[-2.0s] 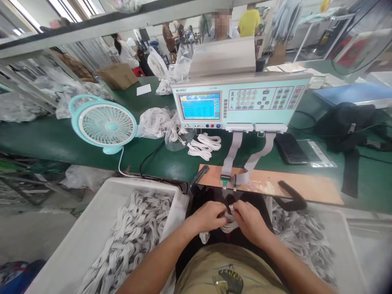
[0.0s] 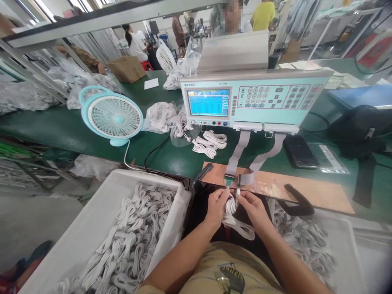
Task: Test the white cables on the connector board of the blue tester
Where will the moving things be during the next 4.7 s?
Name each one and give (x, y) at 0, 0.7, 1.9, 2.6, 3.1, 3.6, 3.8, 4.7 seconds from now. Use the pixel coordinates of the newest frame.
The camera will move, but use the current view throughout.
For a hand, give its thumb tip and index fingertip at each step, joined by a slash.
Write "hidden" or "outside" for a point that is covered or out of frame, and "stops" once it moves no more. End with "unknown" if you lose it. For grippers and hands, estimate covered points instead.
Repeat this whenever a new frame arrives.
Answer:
coiled white cable: (238, 227) (234, 228) (242, 240) (236, 244) (234, 237) (237, 213) (235, 210) (234, 208)
left hand: (230, 190)/(233, 194) (231, 188)/(231, 197) (244, 212)/(242, 218) (238, 231)/(241, 237) (234, 232)/(231, 231) (233, 201)/(232, 204) (232, 199)/(229, 200) (228, 192)/(225, 201)
right hand: (238, 195)/(236, 197) (236, 195)/(234, 195) (246, 238)/(238, 240) (241, 234)/(237, 238) (239, 227)/(237, 230) (241, 200)/(240, 204) (239, 198)/(239, 202) (238, 195)/(239, 202)

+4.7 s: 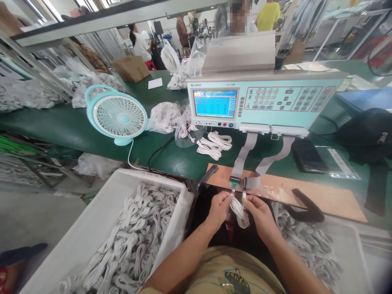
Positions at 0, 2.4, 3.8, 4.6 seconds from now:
coiled white cable: hidden hidden (251, 243) (254, 255)
coiled white cable: hidden hidden (233, 257) (236, 248)
right hand: (244, 199)/(245, 206) (242, 198)/(240, 198) (258, 240)/(252, 243) (258, 238)/(260, 251)

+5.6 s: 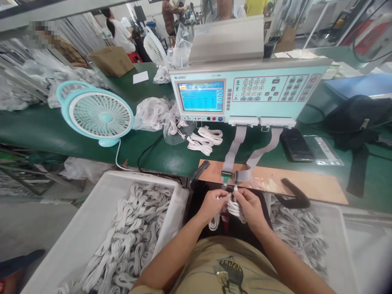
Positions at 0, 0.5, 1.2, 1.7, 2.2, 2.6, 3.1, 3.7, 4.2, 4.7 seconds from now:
coiled white cable: (214, 220) (212, 218) (219, 216) (221, 214) (221, 217) (231, 229) (248, 224) (243, 221) (236, 213) (235, 207)
left hand: (230, 197)/(230, 200) (226, 191)/(227, 198) (226, 189)/(229, 196) (228, 187)/(229, 192) (228, 188)/(230, 195) (229, 194)/(232, 204) (237, 225)/(239, 209) (233, 231)/(242, 229) (232, 204)/(232, 201) (228, 202)/(228, 197)
right hand: (235, 192)/(235, 197) (235, 191)/(234, 196) (235, 192)/(232, 193) (236, 189)/(234, 193) (235, 191)/(237, 200) (285, 221)/(289, 218) (250, 222)/(242, 224) (245, 214)/(240, 213) (239, 201)/(239, 203) (234, 195)/(236, 197)

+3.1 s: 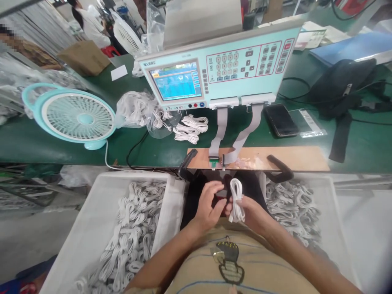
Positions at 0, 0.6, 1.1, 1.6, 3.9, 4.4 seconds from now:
coiled white cable: (236, 201) (233, 200) (226, 194) (224, 188) hidden hidden
left hand: (225, 203)/(226, 189) (224, 209)/(232, 206) (221, 186)/(221, 183) (216, 185)/(217, 180) (129, 208)/(122, 199) (117, 211)/(105, 209)
right hand: (237, 199)/(231, 202) (235, 193)/(231, 193) (227, 182)/(228, 184) (221, 177)/(225, 179) unknown

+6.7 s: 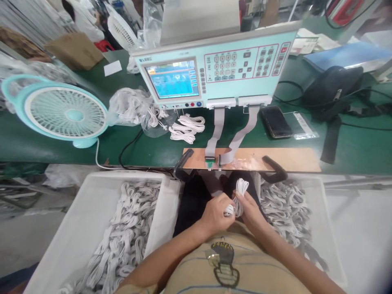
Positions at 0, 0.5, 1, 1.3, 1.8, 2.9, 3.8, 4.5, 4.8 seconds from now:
coiled white cable: (239, 198) (238, 198) (228, 207) (222, 202) (220, 187) (218, 184) (218, 184) (227, 200) hidden
coiled white cable: (228, 211) (228, 208) (211, 227) (212, 223) (209, 210) (209, 203) (206, 206) (211, 217) (225, 216)
left hand: (233, 214)/(236, 209) (232, 208)/(233, 206) (224, 199)/(228, 200) (221, 190)/(221, 193) (215, 180)/(215, 182) (209, 173)/(212, 180) (212, 168)/(213, 177) (224, 182)/(226, 187) (231, 182)/(234, 190)
right hand: (237, 193)/(235, 194) (235, 193)/(234, 194) (232, 200)/(234, 190) (225, 203)/(221, 202) (218, 175)/(217, 179) (217, 173)/(216, 175) (218, 173)/(215, 173) (228, 184)/(229, 191) (268, 202)/(271, 196)

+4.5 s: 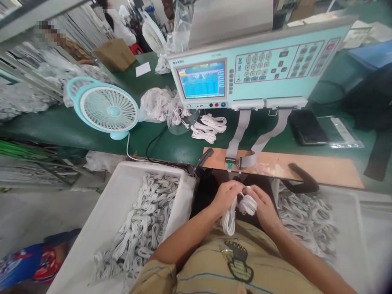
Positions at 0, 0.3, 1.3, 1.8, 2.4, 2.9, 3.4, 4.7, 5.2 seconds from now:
coiled white cable: (230, 219) (243, 220) (242, 205) (241, 208) (236, 189) (236, 189) (236, 188) hidden hidden
left hand: (245, 185)/(246, 190) (252, 186)/(254, 195) (246, 203)/(242, 197) (244, 197)/(241, 197) (234, 181)/(233, 183) (230, 177)/(231, 185) (230, 176)/(227, 186) (140, 203)/(141, 198) (133, 220)/(133, 218)
right hand: (250, 188)/(250, 195) (292, 213)/(296, 207) (251, 209)/(246, 205) (246, 196)/(244, 195) (238, 178)/(237, 181) stops

